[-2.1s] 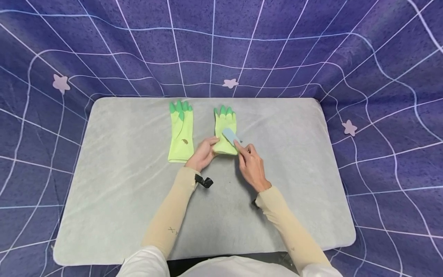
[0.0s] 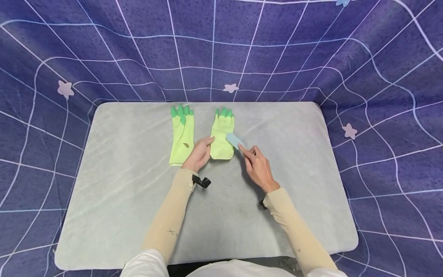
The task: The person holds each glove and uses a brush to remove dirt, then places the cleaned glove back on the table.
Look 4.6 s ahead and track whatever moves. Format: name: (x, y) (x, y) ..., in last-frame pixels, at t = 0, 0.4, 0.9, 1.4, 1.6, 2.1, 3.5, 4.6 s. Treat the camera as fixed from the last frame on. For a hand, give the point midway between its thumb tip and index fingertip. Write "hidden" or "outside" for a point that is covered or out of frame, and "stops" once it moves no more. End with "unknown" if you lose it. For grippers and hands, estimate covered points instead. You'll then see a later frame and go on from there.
light blue brush: (236, 143) (232, 140) (244, 144) stops
lime green gardening glove: (223, 135) (228, 135) (224, 133) (222, 134) (221, 135) (218, 138) (217, 141) (216, 142)
left hand: (212, 136) (218, 137) (211, 132) (211, 134) (211, 138) (209, 146) (209, 151) (201, 158)
right hand: (237, 149) (235, 147) (245, 151) (248, 151) (247, 151) stops

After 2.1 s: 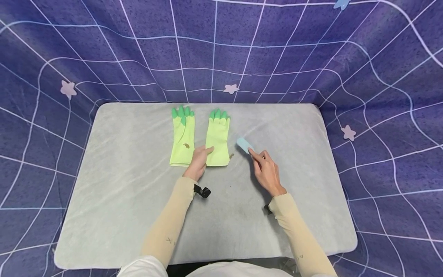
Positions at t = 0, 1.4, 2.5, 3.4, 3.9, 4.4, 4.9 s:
left hand: (210, 146) (210, 151) (201, 158) (163, 145) (168, 137) (173, 134) (174, 133)

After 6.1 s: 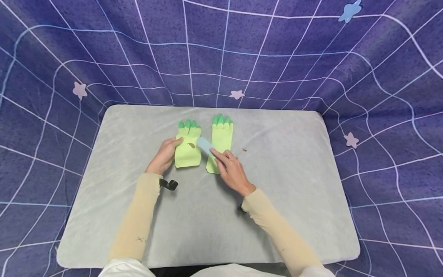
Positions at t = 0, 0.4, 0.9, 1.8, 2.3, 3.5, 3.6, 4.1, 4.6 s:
light blue brush: (206, 146) (194, 143) (193, 145) (194, 144) (194, 145) (197, 145) stops
right hand: (209, 154) (196, 150) (195, 152) (196, 151) (197, 154) (199, 153) stops

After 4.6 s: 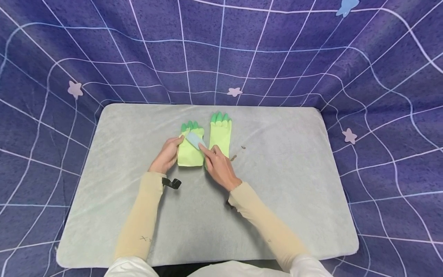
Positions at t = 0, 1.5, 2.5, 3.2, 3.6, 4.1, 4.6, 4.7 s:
light blue brush: (196, 142) (194, 146) (195, 145) (201, 148) (194, 142) (199, 150) (194, 142) (195, 146)
lime green gardening glove: (191, 143) (182, 142) (187, 143) (184, 142) (191, 143) (185, 141) (191, 143) (188, 143)
left hand: (182, 136) (172, 133) (179, 134) (175, 133) (181, 135) (175, 134) (182, 134) (179, 134)
right hand: (198, 150) (197, 155) (198, 152) (204, 155) (197, 150) (202, 158) (197, 151) (199, 154)

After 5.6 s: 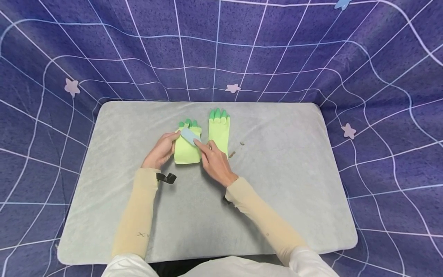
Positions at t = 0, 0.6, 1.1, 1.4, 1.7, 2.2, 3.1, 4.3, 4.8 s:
light blue brush: (190, 138) (191, 139) (193, 144) (192, 140) (192, 141) (192, 137) (191, 140) (194, 146) (198, 148)
right hand: (194, 145) (194, 147) (196, 153) (194, 148) (195, 150) (194, 146) (193, 149) (197, 154) (201, 156)

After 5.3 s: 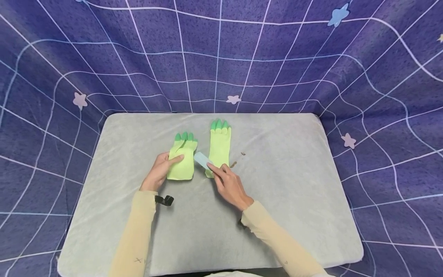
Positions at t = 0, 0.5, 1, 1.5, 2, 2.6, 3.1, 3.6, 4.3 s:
light blue brush: (204, 161) (204, 161) (204, 162) (204, 161) (208, 160) (210, 158) stops
lime green gardening glove: (182, 156) (175, 157) (170, 157) (170, 156) (172, 152) (171, 155) (179, 154) (187, 151) (186, 156)
left hand: (179, 155) (169, 159) (160, 156) (168, 155) (171, 158) (169, 151) (174, 142) (171, 141) (175, 158)

